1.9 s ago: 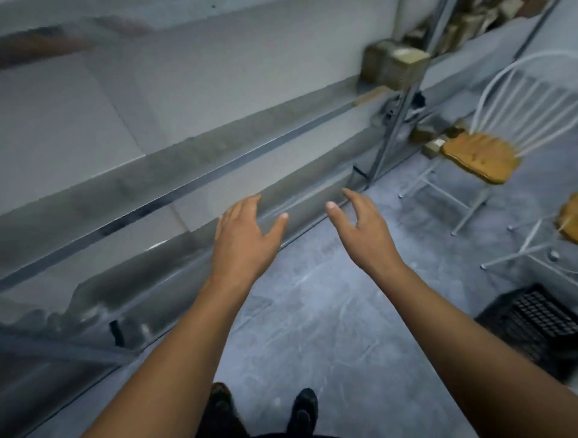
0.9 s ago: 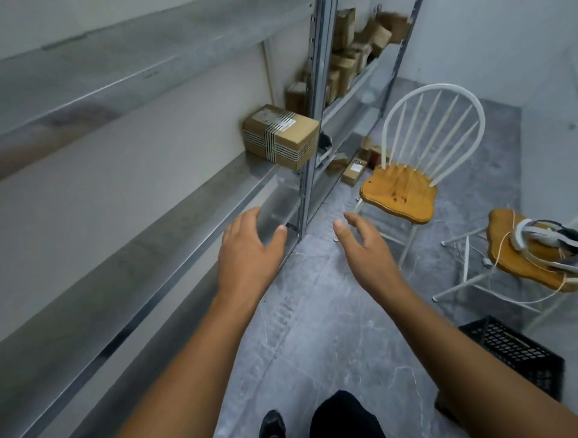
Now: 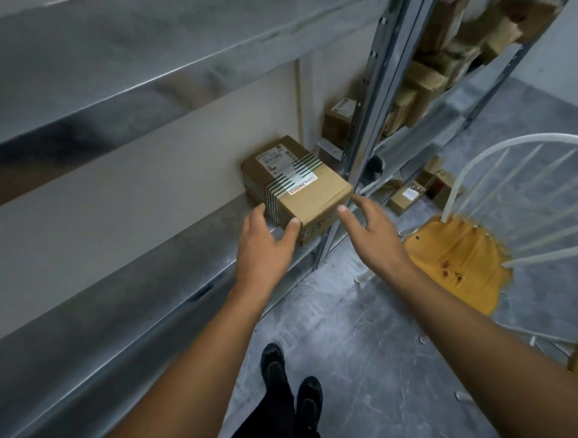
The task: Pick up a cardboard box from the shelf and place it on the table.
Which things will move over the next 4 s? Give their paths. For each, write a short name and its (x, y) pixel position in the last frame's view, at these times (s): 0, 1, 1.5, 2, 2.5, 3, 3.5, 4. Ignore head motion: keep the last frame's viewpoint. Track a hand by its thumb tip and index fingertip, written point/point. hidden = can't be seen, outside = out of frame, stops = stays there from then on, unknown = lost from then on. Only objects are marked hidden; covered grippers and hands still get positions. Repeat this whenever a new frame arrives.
cardboard box with green-striped tape and white label: (296, 187) (291, 211) (147, 318) outside hidden hidden hidden hidden
left hand: (294, 216)/(262, 200) (290, 219)/(262, 200) (118, 410)/(55, 379) unknown
right hand: (339, 205)/(350, 192) (302, 218)/(322, 210) (158, 361)/(167, 300) outside unknown

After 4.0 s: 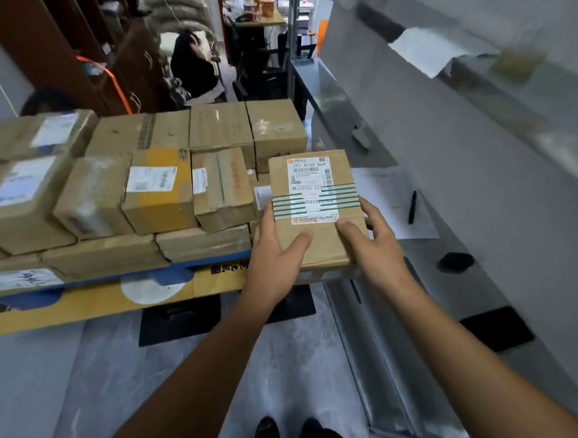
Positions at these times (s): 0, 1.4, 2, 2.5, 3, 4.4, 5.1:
cardboard box with green-striped tape and white label: (316, 212) (284, 172) (282, 165) stops
left hand: (308, 230)/(284, 196) (220, 163)/(194, 155) outside outside outside (164, 125)/(168, 121) (212, 111)/(210, 100)
right hand: (342, 221)/(347, 196) (276, 132)/(283, 112) (53, 132)/(73, 110) (63, 115)/(83, 107) (79, 119)/(106, 116) (177, 118)/(197, 116) (261, 91)/(276, 86)

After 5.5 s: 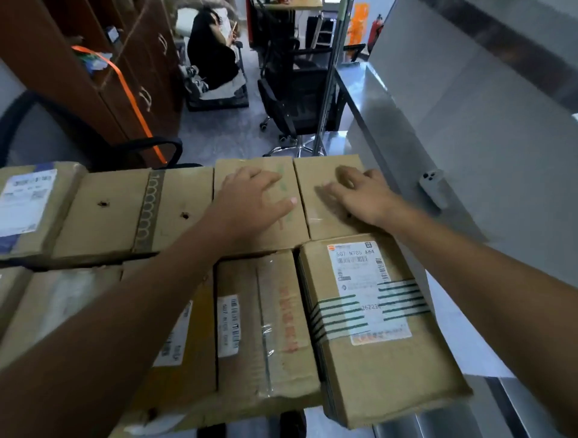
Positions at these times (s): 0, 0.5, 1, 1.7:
left hand: (294, 199)/(277, 174) (268, 288)/(244, 249) (274, 326)/(244, 287) outside
right hand: (325, 179)/(335, 170) (388, 277)/(387, 239) (369, 305)/(376, 256) (66, 378)/(89, 300)

